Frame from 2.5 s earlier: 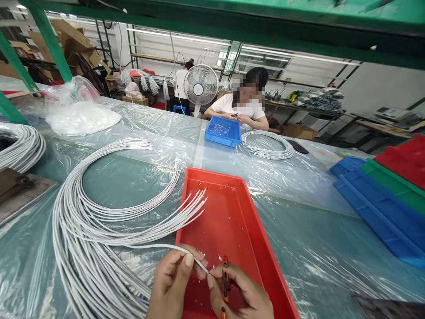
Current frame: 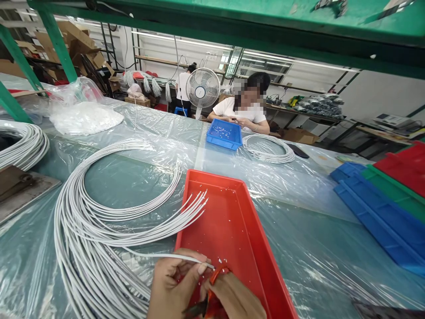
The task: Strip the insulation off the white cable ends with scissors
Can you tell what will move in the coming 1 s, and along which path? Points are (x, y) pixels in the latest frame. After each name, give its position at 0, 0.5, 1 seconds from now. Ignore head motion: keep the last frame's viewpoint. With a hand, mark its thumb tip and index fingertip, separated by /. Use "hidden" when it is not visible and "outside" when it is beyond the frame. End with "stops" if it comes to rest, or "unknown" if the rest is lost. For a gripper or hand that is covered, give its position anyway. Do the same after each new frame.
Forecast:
single white cable: (171, 256) (181, 255) (179, 262)
left hand: (205, 263)/(206, 261) (218, 266)/(215, 266) (216, 294)/(228, 278)

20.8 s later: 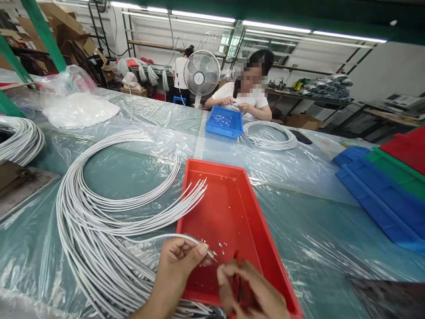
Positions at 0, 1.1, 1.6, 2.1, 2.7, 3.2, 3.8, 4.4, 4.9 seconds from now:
orange-handled scissors: hidden (244, 245) (242, 243) (242, 243) (242, 247) (241, 249) (239, 254) (236, 256) (231, 257)
left hand: (209, 243)/(208, 255) (224, 244)/(227, 254) (216, 239)/(222, 240) (216, 239)/(221, 241) (211, 242)/(221, 240) (209, 241)/(219, 238) (212, 240)/(219, 237) (213, 244)/(223, 242) (213, 244)/(224, 244)

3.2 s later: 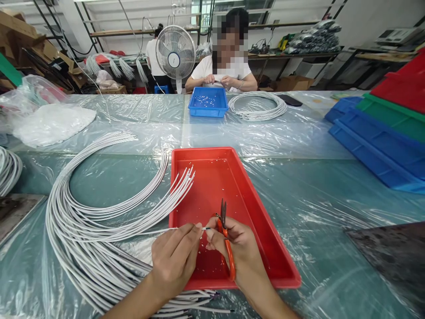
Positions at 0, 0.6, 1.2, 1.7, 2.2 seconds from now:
orange-handled scissors: (225, 237) (224, 242) (222, 243) (216, 246) (232, 239)
single white cable: (161, 230) (153, 239) stops
right hand: (201, 235)/(210, 234) (208, 233)/(211, 235) (213, 239)/(211, 239) (212, 246)/(209, 248) (210, 230)/(210, 228)

